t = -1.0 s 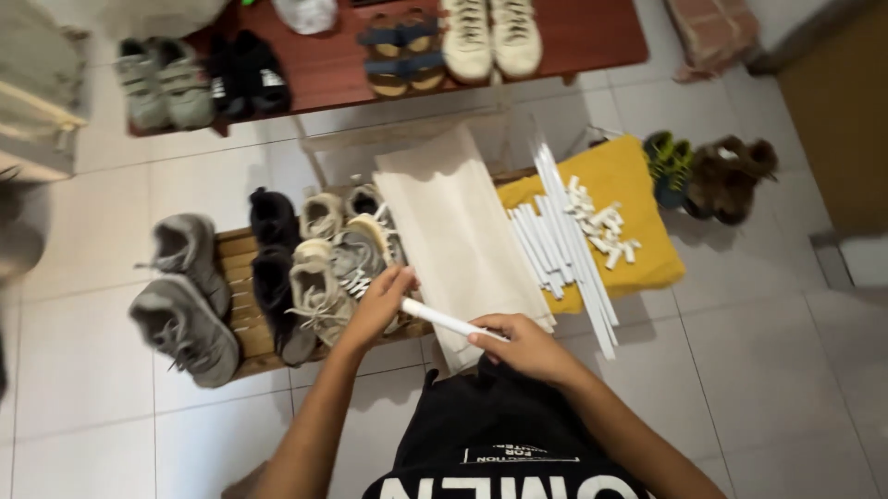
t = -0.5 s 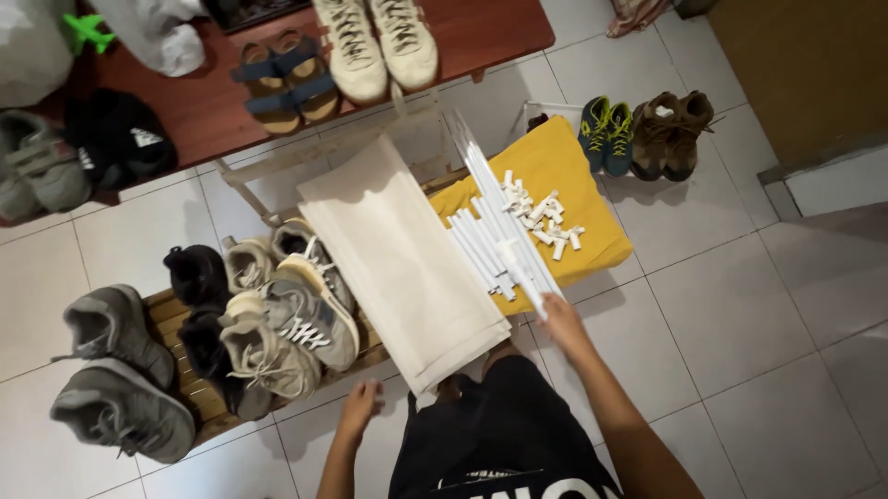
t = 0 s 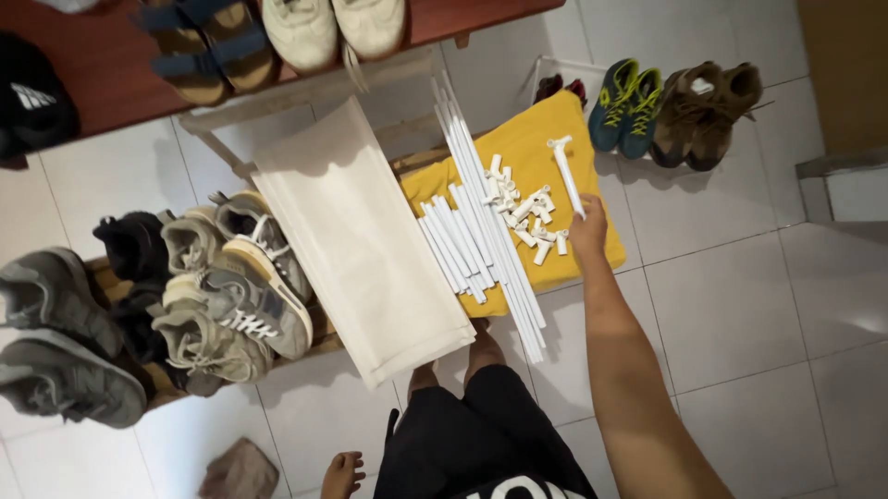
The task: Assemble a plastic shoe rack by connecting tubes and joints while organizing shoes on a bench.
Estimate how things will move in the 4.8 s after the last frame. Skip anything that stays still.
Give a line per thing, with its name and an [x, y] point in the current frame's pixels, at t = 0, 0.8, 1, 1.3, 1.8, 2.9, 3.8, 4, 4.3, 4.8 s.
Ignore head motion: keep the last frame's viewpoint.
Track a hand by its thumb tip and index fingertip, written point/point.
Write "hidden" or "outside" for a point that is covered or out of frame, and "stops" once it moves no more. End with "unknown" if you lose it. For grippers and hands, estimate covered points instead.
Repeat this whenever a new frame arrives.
short white plastic tube: hidden hidden hidden hidden [474, 295] [446, 321] [477, 307] [472, 316] [444, 311] [383, 323]
white plastic joint connector: hidden hidden hidden hidden hidden [537, 210] [507, 255] [494, 261] [464, 265] [384, 271]
left hand: [355, 446]/[365, 450] [378, 449]/[389, 449] [380, 467]/[393, 468] [391, 475]/[402, 477] [395, 347]/[398, 343] [448, 337]/[456, 335] [474, 327]/[479, 324] [469, 336]/[476, 332] [439, 341]/[450, 334] [380, 347]/[404, 343]
right hand: [580, 213]/[578, 197] [473, 252]/[471, 239] [481, 267]/[476, 251] [487, 271]/[483, 259] [477, 318]/[471, 295] [536, 227]/[531, 222] [526, 255]/[520, 242] [512, 256]/[497, 241] [486, 263]/[466, 242] [372, 255]/[368, 245]

